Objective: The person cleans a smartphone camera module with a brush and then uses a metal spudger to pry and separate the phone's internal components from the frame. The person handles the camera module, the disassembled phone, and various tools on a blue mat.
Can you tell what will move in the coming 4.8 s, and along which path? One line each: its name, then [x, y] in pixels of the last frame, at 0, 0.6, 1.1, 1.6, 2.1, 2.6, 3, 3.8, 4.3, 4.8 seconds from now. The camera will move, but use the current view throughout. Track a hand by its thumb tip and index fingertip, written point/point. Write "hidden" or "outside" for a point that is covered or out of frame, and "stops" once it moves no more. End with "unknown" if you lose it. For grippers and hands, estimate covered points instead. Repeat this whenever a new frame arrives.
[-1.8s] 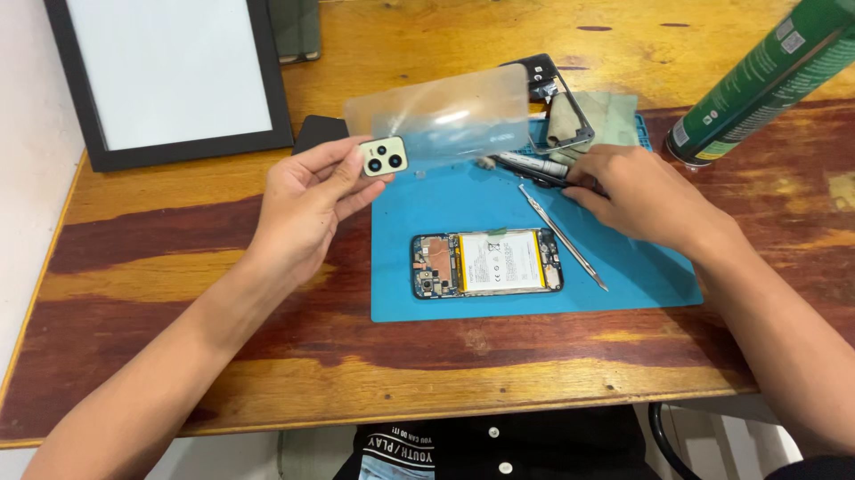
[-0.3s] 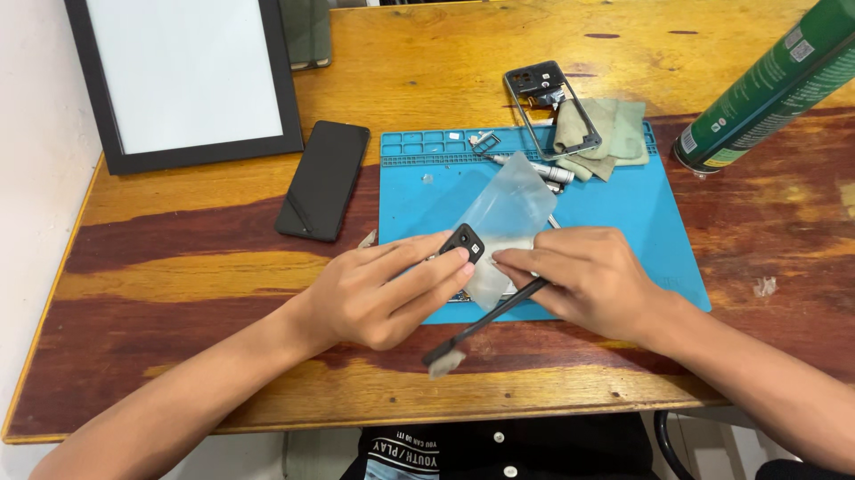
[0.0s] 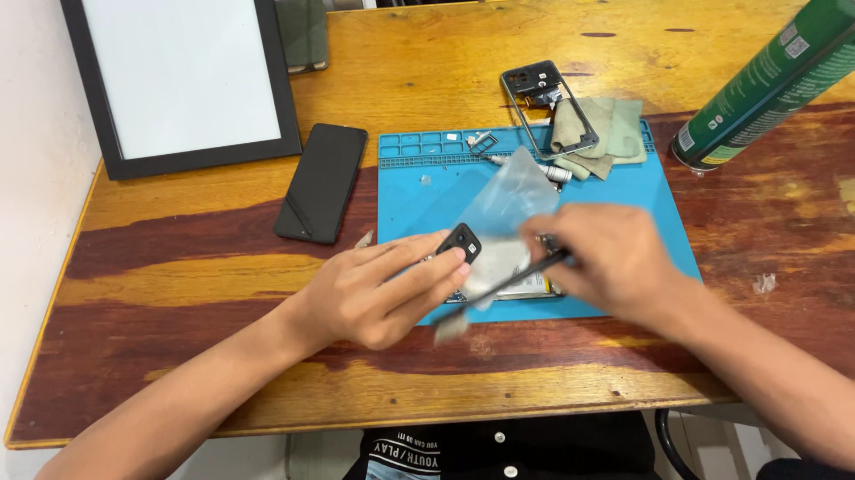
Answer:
clear phone back cover with camera module: [497, 224] [471, 191] [470, 196] [469, 197] [467, 195] [467, 196] [467, 196] [462, 195] stops
black cleaning brush: [525, 275] [542, 186] [556, 203] [550, 206] [570, 169] [556, 204] [562, 186] [578, 199] [539, 238] [529, 227]
left hand: [435, 282]/[458, 263] [412, 233]/[433, 219] [412, 237]/[432, 227] [405, 238]/[433, 228] [405, 238]/[433, 228] [406, 238]/[432, 228] [408, 240]/[433, 230] [406, 243]/[434, 228] [404, 238]/[428, 228] [406, 240]/[419, 235]
right hand: [534, 256]/[530, 233] [555, 195]/[559, 183] [563, 208]/[571, 203] [555, 202]/[556, 189] [569, 178]/[581, 172] [555, 207]/[566, 206] [558, 204]/[570, 200] [565, 207]/[580, 202] [539, 247]/[548, 243] [531, 238]/[538, 233]

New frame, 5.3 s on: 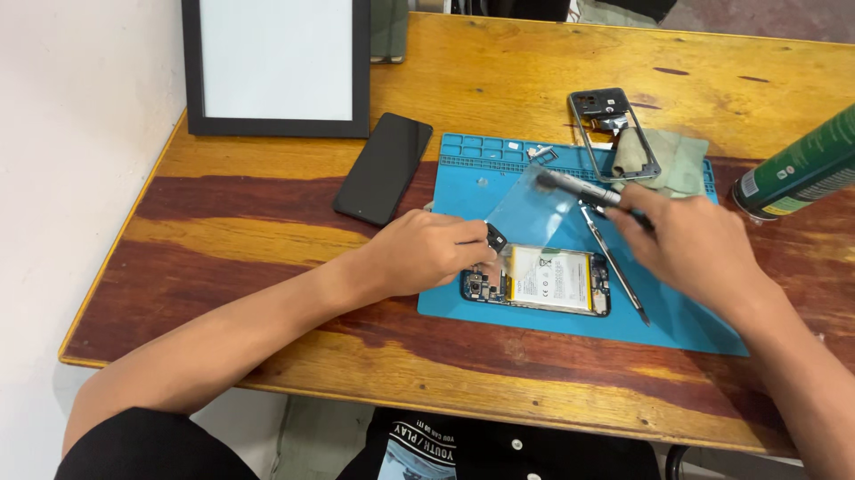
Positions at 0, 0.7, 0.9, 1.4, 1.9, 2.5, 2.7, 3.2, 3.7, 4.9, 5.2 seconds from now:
clear phone back cover with camera module: [524, 220] [539, 247] [538, 247] [540, 251] [535, 291] [516, 200] [518, 206] [514, 190] [509, 203] stops
black cleaning brush: [620, 207] [601, 234] [604, 229] [568, 245] [440, 221] [539, 111] [524, 131] [499, 136] [570, 89] [562, 150] [566, 154]
left hand: [472, 258]/[488, 274] [476, 281]/[484, 277] [471, 279]/[465, 279] [479, 287]/[476, 278] [489, 288]/[480, 279] [451, 228]/[465, 217] [452, 227]/[468, 215] [462, 184]/[454, 147] [462, 180]/[475, 172] [464, 185]/[477, 168] [464, 180]/[480, 156]
right hand: [607, 223]/[620, 221] [593, 240]/[608, 237] [598, 238]/[615, 231] [568, 262]/[563, 230] [449, 247]/[453, 239] [533, 127]/[544, 126] [510, 152]/[514, 149] [493, 161]/[503, 161] [556, 103]/[581, 115] [566, 159]/[605, 170] [577, 164]/[600, 176]

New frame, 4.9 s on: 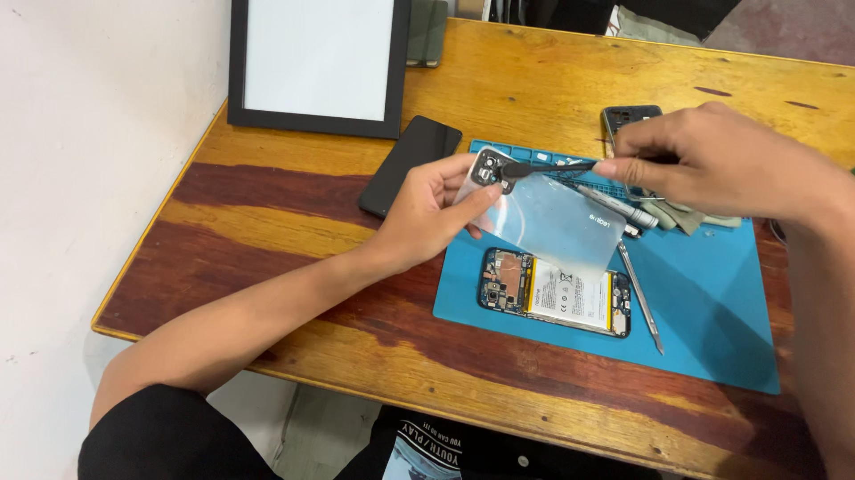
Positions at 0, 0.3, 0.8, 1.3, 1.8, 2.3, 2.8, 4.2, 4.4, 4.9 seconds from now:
clear phone back cover with camera module: [541, 211] [543, 210] [543, 202] [547, 193] [561, 229] [562, 234] [549, 229] [530, 182] [524, 161] [529, 162]
black cleaning brush: [597, 165] [600, 169] [596, 176] [600, 178] [544, 174] [542, 175] [531, 171] [574, 151] [598, 145] [606, 125]
left hand: [494, 195]/[508, 178] [495, 190]/[512, 166] [483, 171]/[510, 169] [471, 157]/[490, 169] [500, 198]/[521, 187] [498, 189]/[521, 181] [496, 188]/[508, 162] [473, 165]/[459, 151] [463, 151]/[442, 144] [468, 158]/[447, 153]
right hand: [600, 175]/[641, 188] [611, 180]/[634, 194] [610, 180]/[628, 185] [607, 190]/[631, 181] [539, 199]/[541, 170] [544, 201]/[544, 181] [531, 191]/[542, 171] [578, 163]/[591, 152] [603, 157]/[617, 136] [602, 136]/[621, 126]

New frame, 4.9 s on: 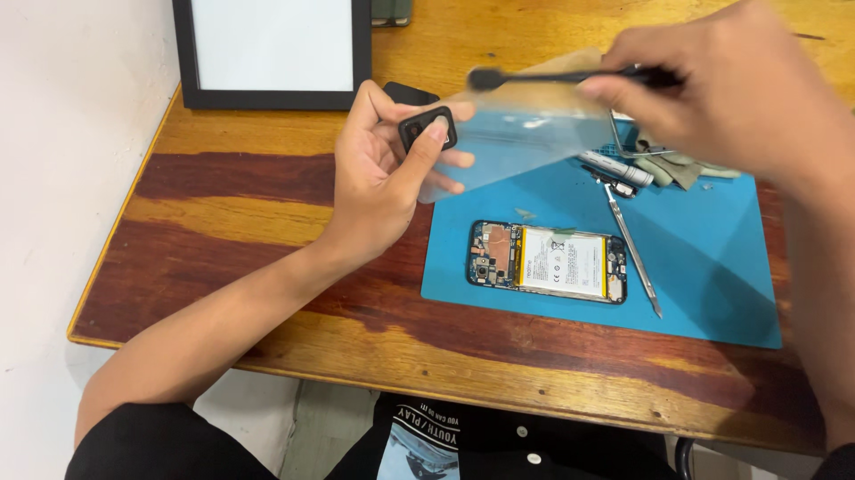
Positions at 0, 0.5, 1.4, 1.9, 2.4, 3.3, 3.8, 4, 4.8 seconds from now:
clear phone back cover with camera module: [506, 127] [507, 129] [526, 180] [526, 166] [501, 159] [518, 164] [521, 165] [519, 164] [513, 176]
black cleaning brush: [590, 77] [628, 61] [622, 140] [631, 177] [649, 226] [632, 224] [643, 226] [662, 249] [616, 266]
left hand: [437, 126]/[415, 123] [440, 127]/[415, 124] [469, 164]/[447, 157] [465, 152]/[446, 148] [463, 148]/[451, 139] [474, 152]/[482, 148] [475, 152]/[481, 149] [473, 150]/[477, 149] [478, 162]/[485, 159]
right hand: [586, 90]/[607, 77] [619, 83]/[637, 75] [633, 153]/[639, 139] [647, 187]/[655, 172] [649, 240]/[663, 229] [631, 239]/[641, 236] [647, 239]/[661, 243] [660, 264]/[672, 260] [622, 283]/[630, 283]

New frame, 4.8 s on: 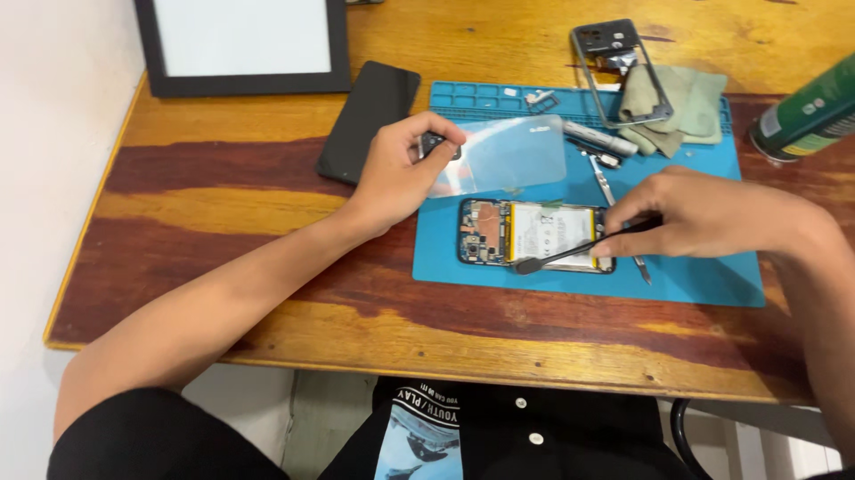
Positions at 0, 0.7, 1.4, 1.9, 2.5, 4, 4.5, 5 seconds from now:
black cleaning brush: [598, 241] [635, 236] [638, 232] [625, 229] [663, 179] [638, 179] [637, 181] [688, 144]
opened phone with exposed battery: [536, 236] [536, 236] [536, 236] [536, 236] [536, 236] [537, 202] stops
left hand: [457, 144]/[464, 140] [463, 136]/[465, 135] [458, 140]/[465, 139] [465, 145]/[463, 117] [490, 251]/[512, 197] [490, 237]/[506, 195] stops
right hand: [605, 257]/[614, 257] [637, 251]/[641, 228] [645, 246]/[658, 227] [638, 243]/[646, 228] [672, 173]/[685, 155] [630, 220]/[652, 221] [643, 225]/[663, 205] [706, 158]/[709, 145]

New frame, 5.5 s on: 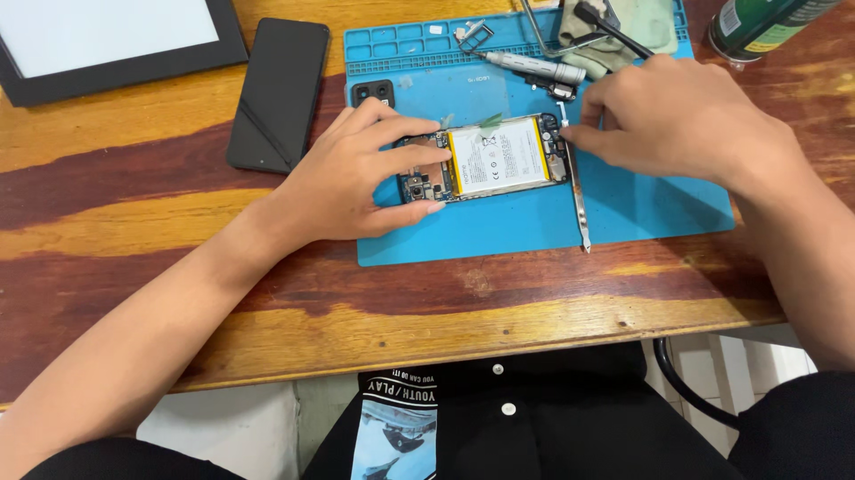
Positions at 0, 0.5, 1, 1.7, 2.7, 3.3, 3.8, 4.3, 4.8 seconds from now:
metal spudger: [574, 179] [590, 175] [638, 168] [561, 146] [525, 178] [513, 193] [494, 201] stops
left hand: [431, 211]/[442, 159] [430, 207]/[443, 156] [433, 208]/[444, 158] [430, 219]/[443, 160] [429, 221]/[441, 160] [429, 207]/[441, 160] [424, 195]/[440, 162] [425, 195]/[441, 159] [428, 188]/[442, 162]
right hand: [583, 136]/[605, 130] [578, 159]/[597, 138] [584, 168]/[596, 138] [564, 165]/[550, 154] [558, 181]/[540, 169] [544, 198]/[541, 191] [546, 214]/[517, 199] [558, 215]/[523, 200] [542, 220]/[508, 209]

